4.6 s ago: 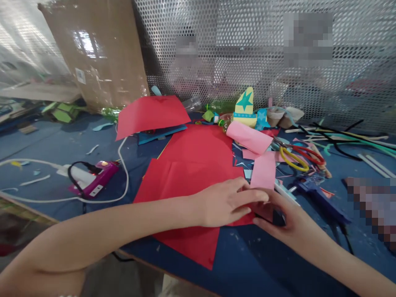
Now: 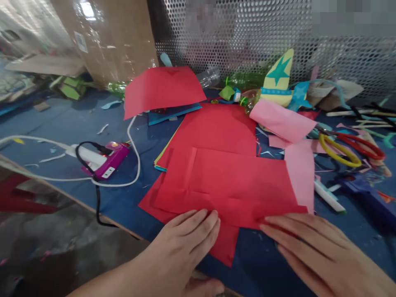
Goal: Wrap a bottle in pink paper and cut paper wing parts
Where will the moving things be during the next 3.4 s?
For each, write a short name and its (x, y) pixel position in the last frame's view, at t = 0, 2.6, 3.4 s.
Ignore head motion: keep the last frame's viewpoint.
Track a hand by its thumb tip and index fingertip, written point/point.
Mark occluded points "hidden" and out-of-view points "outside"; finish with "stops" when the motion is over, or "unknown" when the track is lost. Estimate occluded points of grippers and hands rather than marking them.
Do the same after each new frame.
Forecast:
creased red paper sheet: (229, 186) (227, 187) (296, 171)
left hand: (220, 288)/(228, 226) (165, 215)/(171, 205) (234, 70)/(217, 84)

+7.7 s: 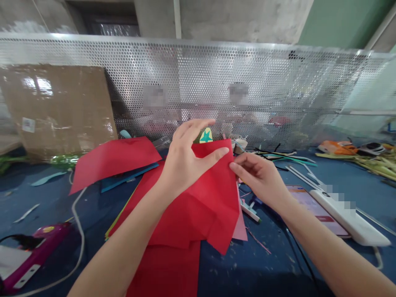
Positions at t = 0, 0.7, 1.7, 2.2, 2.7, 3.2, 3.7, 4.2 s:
creased red paper sheet: (207, 196) (222, 213) (181, 156) (179, 150) (195, 182) (162, 220) (222, 181) (229, 166)
left hand: (226, 150)/(219, 130) (236, 175)/(244, 179) unknown
right hand: (230, 166)/(232, 171) (245, 179)/(244, 186) (236, 163)/(236, 167) (245, 153)/(251, 159) (249, 152)/(243, 173) (204, 189)/(199, 193) (233, 156)/(234, 150) (248, 146)/(250, 143)

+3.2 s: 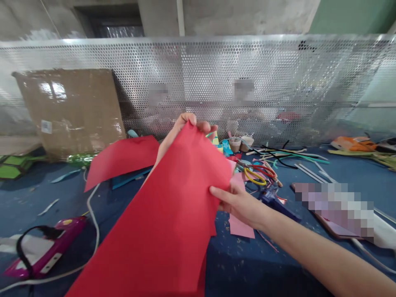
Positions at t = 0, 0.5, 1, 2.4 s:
creased red paper sheet: (170, 214) (228, 178) (235, 163) (236, 138)
left hand: (196, 124)/(194, 125) (208, 134)/(214, 150) (211, 147)/(211, 142) (213, 164)/(214, 153)
right hand: (210, 186)/(205, 189) (238, 153)/(240, 147) (254, 143)/(257, 140) (255, 145)/(253, 141)

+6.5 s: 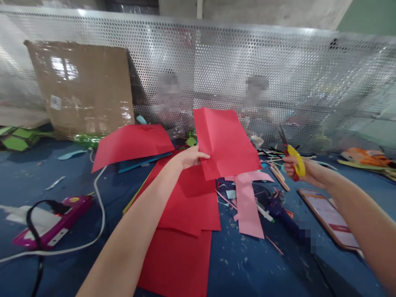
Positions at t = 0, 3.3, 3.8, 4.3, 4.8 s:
creased red paper sheet: (225, 144) (249, 136) stops
left hand: (212, 159)/(213, 151) (242, 161)/(238, 147) stops

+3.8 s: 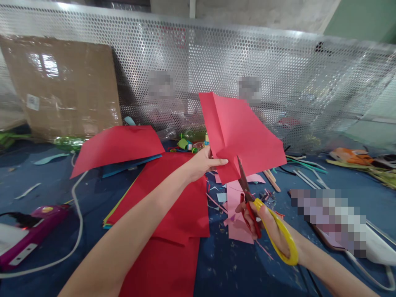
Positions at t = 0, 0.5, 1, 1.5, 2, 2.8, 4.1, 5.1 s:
scissors with yellow and red handles: (257, 208) (256, 207) (256, 207) (255, 206) (253, 202) (252, 200) stops
left hand: (230, 162)/(228, 148) (232, 162)/(229, 148) (231, 162)/(228, 148) (232, 161)/(228, 147) (231, 161)/(228, 146) (238, 170)/(233, 151) (236, 163)/(233, 151) (237, 166)/(234, 152)

